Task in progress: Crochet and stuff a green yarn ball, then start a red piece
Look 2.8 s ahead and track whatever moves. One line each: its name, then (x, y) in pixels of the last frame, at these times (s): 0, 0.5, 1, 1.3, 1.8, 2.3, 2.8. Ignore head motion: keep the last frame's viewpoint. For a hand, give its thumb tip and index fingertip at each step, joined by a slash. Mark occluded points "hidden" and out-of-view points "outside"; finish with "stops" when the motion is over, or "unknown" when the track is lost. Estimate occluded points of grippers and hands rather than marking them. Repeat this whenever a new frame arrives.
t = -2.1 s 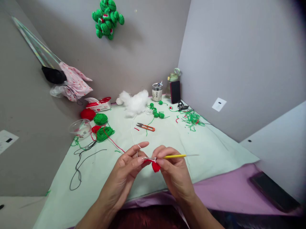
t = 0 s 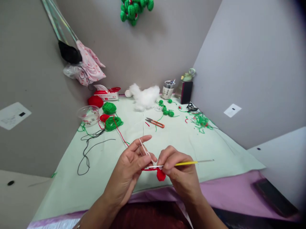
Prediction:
yellow-handled crochet hook: (182, 164) (179, 159) (180, 161) (178, 155) (179, 158) (178, 161) (179, 159)
small red crochet piece: (161, 174) (163, 171) (162, 173) (163, 165) (155, 160) (155, 159) (156, 158)
left hand: (153, 153)/(151, 136) (150, 155)/(148, 135) (154, 152)/(159, 138) (152, 154)/(153, 137) (149, 150)/(153, 139) (157, 156)/(148, 135) (160, 154)/(151, 137)
right hand: (162, 168)/(166, 168) (163, 165)/(168, 164) (163, 168)/(165, 168) (163, 158)/(167, 158) (158, 156)/(159, 156) (160, 157)/(155, 156) (159, 154)/(159, 153)

